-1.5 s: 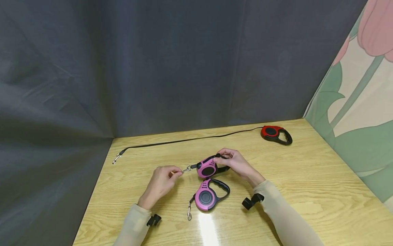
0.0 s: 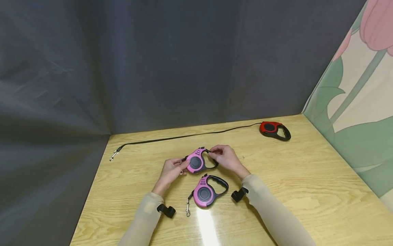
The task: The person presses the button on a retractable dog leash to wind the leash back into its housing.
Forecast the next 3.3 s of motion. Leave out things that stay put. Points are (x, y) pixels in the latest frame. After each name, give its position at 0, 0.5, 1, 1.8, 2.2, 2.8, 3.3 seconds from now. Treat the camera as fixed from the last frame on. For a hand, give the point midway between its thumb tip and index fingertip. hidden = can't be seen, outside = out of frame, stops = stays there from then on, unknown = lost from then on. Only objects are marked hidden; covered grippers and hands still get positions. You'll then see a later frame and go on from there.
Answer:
left hand: (193, 161) (192, 161) (192, 162) (168, 163) (152, 163) (136, 161) (123, 160)
right hand: (213, 153) (212, 155) (213, 156) (233, 148) (249, 145) (268, 137) (280, 131)

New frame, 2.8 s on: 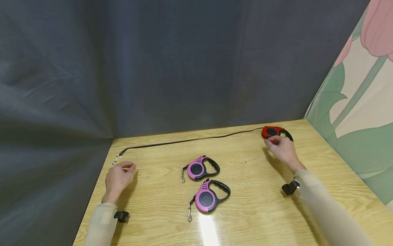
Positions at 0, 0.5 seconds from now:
left hand: (138, 165) (126, 163)
right hand: (271, 141) (283, 136)

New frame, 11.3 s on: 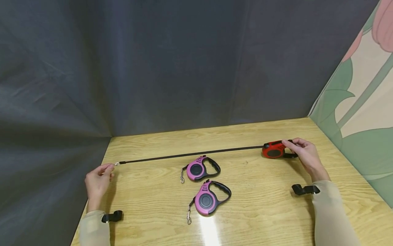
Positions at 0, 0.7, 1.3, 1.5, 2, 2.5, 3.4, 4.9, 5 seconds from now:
red retractable dog leash: (275, 150) (274, 149) (271, 150) (270, 149) (270, 150) (269, 149) (266, 151) stops
left hand: (117, 165) (117, 164) (119, 164) (119, 163) (119, 164) (119, 164) (122, 163) stops
right hand: (292, 145) (290, 144) (287, 144) (287, 144) (287, 144) (286, 145) (281, 145) stops

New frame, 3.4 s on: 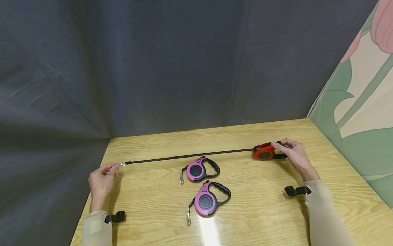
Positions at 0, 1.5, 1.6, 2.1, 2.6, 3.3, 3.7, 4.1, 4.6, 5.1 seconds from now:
red retractable dog leash: (265, 152) (263, 152) (263, 152) (262, 152) (261, 152) (260, 152) (259, 152) stops
left hand: (122, 164) (124, 164) (124, 164) (125, 164) (125, 164) (127, 164) (128, 164) (129, 164) stops
right hand: (280, 146) (278, 146) (278, 146) (277, 146) (276, 145) (275, 145) (274, 146) stops

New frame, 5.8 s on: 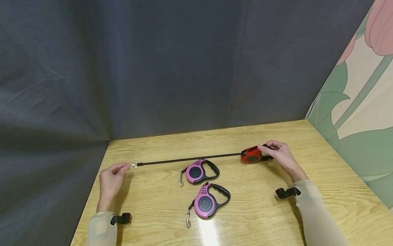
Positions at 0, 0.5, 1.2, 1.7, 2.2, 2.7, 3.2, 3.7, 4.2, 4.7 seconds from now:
red retractable dog leash: (253, 155) (251, 156) (249, 156) (247, 156) (246, 156) (246, 156) (245, 156) stops
left hand: (133, 165) (135, 165) (137, 165) (138, 165) (139, 165) (141, 166) (143, 166) (144, 166) stops
right hand: (267, 149) (265, 150) (263, 150) (261, 150) (260, 150) (259, 150) (258, 150) (257, 150) stops

